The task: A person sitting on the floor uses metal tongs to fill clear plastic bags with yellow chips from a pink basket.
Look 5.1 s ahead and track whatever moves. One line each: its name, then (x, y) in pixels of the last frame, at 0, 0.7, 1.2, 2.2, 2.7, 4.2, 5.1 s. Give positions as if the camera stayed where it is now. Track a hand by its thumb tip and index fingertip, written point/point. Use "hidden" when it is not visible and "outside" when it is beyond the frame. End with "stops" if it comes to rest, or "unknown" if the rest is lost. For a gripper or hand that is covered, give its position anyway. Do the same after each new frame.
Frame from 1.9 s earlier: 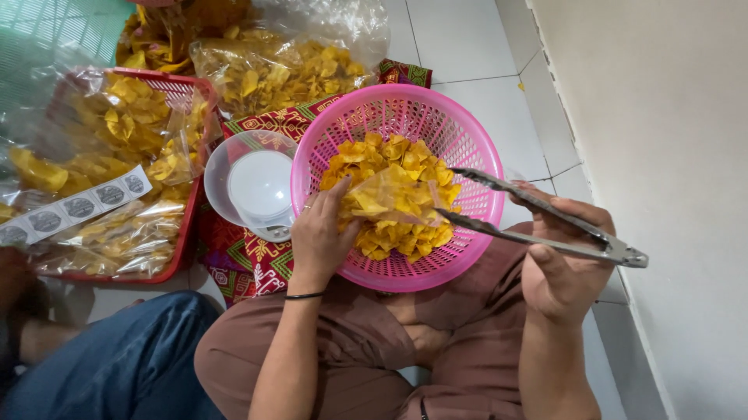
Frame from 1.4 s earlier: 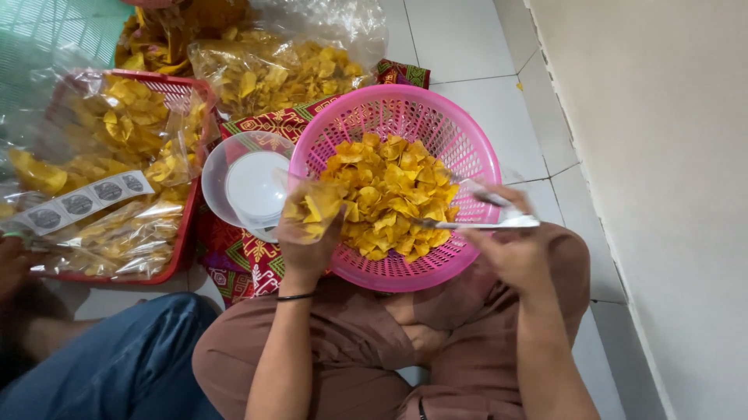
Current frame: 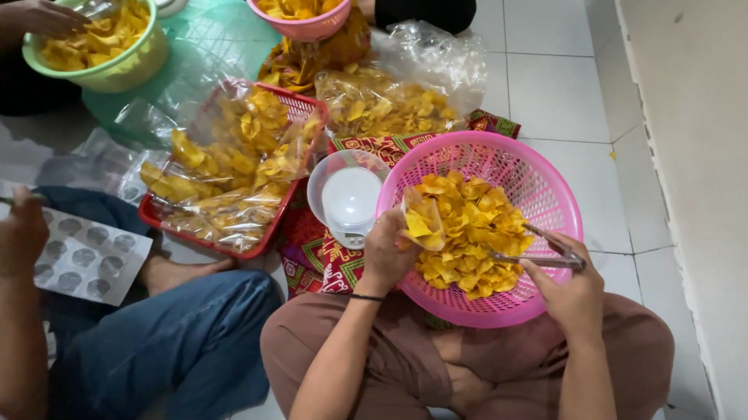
metal tongs: (540, 250) (490, 273) (540, 260) (590, 242) (524, 207) (632, 323) (565, 281)
small clear bag of chips: (421, 220) (420, 223) (410, 228) (404, 230) (410, 232) (466, 229) (348, 182)
left hand: (433, 236)/(410, 220) (431, 236)/(412, 214) (432, 238)/(412, 206) (436, 233)/(410, 209) (431, 233)/(411, 209) (427, 244)/(429, 198) (378, 197)/(355, 178)
right hand: (517, 268)/(550, 236) (473, 285)/(488, 252) (513, 263)/(531, 252) (561, 240)/(589, 225) (504, 213)/(513, 198) (595, 317)/(632, 303) (538, 280)/(563, 267)

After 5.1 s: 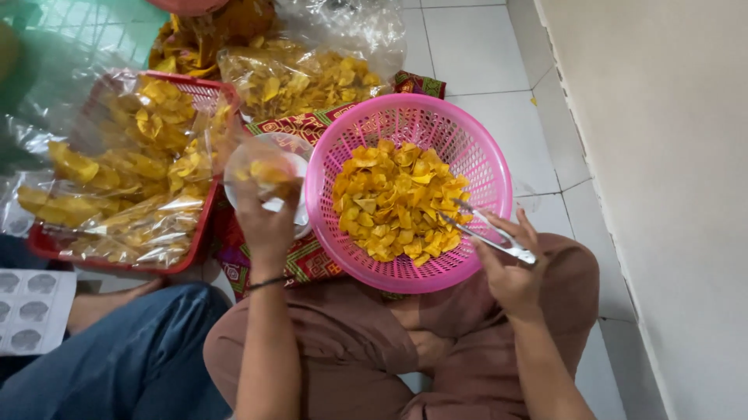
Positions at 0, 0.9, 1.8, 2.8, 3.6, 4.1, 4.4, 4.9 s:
metal tongs: (491, 234) (480, 234) (466, 240) stops
small clear bag of chips: (264, 173) (292, 183) (292, 183) (292, 183) (306, 171) (347, 176) (401, 208) (420, 201)
left hand: (300, 184)/(271, 167) (265, 236)/(238, 234) (288, 231)/(260, 233) (248, 205)/(242, 194) (308, 177)/(307, 168) (329, 166)/(335, 164) (395, 203)/(400, 195) (448, 242)/(410, 174)
right hand: (468, 239)/(487, 222) (463, 241)/(478, 225) (450, 256)/(467, 224) stops

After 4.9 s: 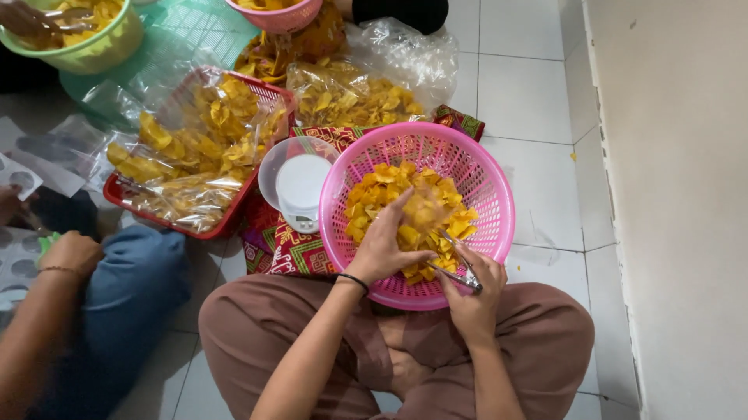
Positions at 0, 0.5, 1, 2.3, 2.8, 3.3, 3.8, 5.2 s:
metal tongs: (456, 266) (454, 264) (455, 264) (463, 243) (457, 247) (458, 239) (447, 194) (484, 149)
small clear bag of chips: (418, 217) (423, 216) (387, 199) (360, 201) (355, 193) (367, 188) (371, 191) (392, 193)
left hand: (435, 261)/(411, 188) (417, 246)/(410, 192) (406, 222)/(391, 194) (369, 204)/(356, 180) (352, 194)/(340, 162) (371, 216)/(366, 190) (373, 218)/(371, 187) (383, 230)/(383, 207)
right hand: (433, 274)/(457, 249) (435, 272)/(458, 246) (436, 270)/(459, 246) (439, 252)/(465, 227) (437, 256)/(457, 234) (435, 250)/(459, 225) (432, 206)/(445, 183) (454, 164)/(491, 131)

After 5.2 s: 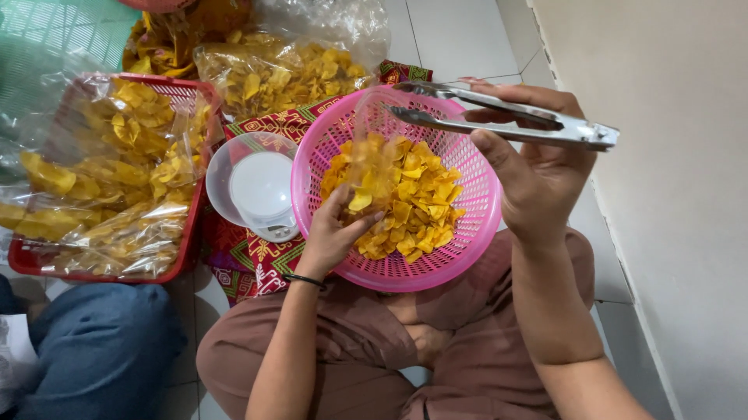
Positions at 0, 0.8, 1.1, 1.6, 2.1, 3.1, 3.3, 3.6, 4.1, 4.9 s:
metal tongs: (503, 117) (443, 204) (456, 204) (542, 136) (485, 127) (448, 232) (457, 234) (465, 234) (467, 246) (451, 247)
small clear bag of chips: (369, 175) (345, 182) (354, 177) (368, 171) (377, 166) (216, 213) (203, 221) (118, 194) (105, 199) (98, 176)
left hand: (375, 218)/(367, 193) (364, 210)/(349, 180) (369, 216)/(356, 190) (372, 217)/(357, 190) (378, 217)/(363, 188) (232, 221)/(216, 202) (229, 259)/(208, 226) (134, 222)/(117, 206) (83, 195)/(66, 195) (47, 158)/(50, 155)
right hand: (468, 141)/(509, 94) (424, 218)/(431, 192) (438, 214)/(445, 198) (532, 140)/(567, 119) (458, 136)/(490, 109) (431, 250)/(445, 215) (439, 250)/(454, 216) (447, 249)/(461, 214) (452, 262)/(469, 230) (438, 266)/(453, 231)

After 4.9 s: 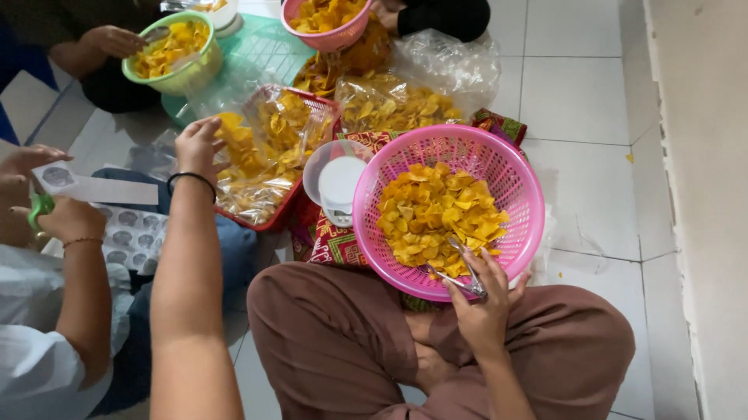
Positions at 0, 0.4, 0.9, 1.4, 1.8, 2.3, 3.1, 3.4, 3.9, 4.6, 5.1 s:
small clear bag of chips: (236, 140) (241, 150) (319, 153) (348, 170) (351, 172) (351, 172) (351, 172) (351, 172) (352, 166) (271, 123) (214, 168)
left hand: (213, 120)/(217, 119) (221, 131)/(223, 130) (315, 130)/(321, 132) (323, 157)/(314, 145) (341, 222)/(330, 214) (343, 220)/(325, 220) (337, 238)/(317, 241) (343, 207)/(323, 212) (365, 131)/(344, 123) (236, 98)/(229, 85) (259, 169)/(255, 167)

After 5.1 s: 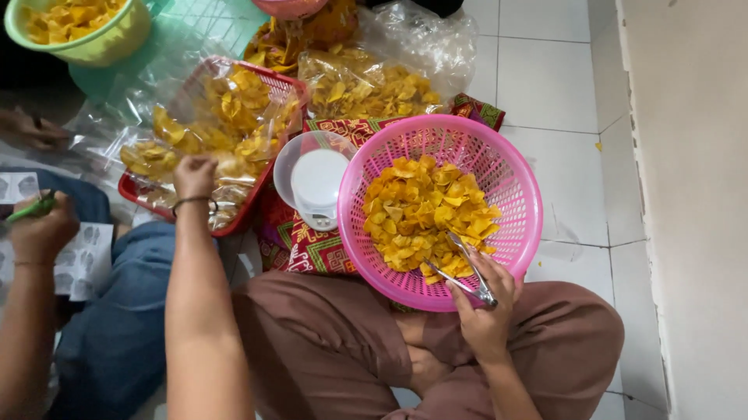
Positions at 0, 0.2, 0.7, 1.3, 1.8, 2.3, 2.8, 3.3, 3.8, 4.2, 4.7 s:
metal tongs: (467, 274) (465, 275) (453, 331) (503, 272) hidden hidden hidden (637, 140) (579, 189) (558, 196) (669, 167)
empty clear plastic bag: hidden hidden hidden hidden hidden (549, 222) (563, 195) (582, 156) (480, 217) (432, 211) (368, 215)
left hand: (214, 161)/(210, 158) (216, 171)/(208, 170) (394, 356)/(362, 251) (411, 323)/(400, 240) (412, 305)/(411, 282) (409, 310)/(409, 281) (411, 310)/(408, 279) (411, 312)/(404, 277) (417, 219)/(469, 194) (396, 211)/(406, 191) (359, 214)/(372, 200)
right hand: (446, 287)/(471, 257) (443, 287)/(468, 262) (431, 356)/(448, 326) (472, 291)/(476, 273) (509, 195)/(517, 207) (495, 191)/(502, 200) (507, 199)/(512, 205) (599, 152)/(603, 153) (539, 211)/(531, 220) (526, 216)/(526, 221) (644, 158)/(630, 173)

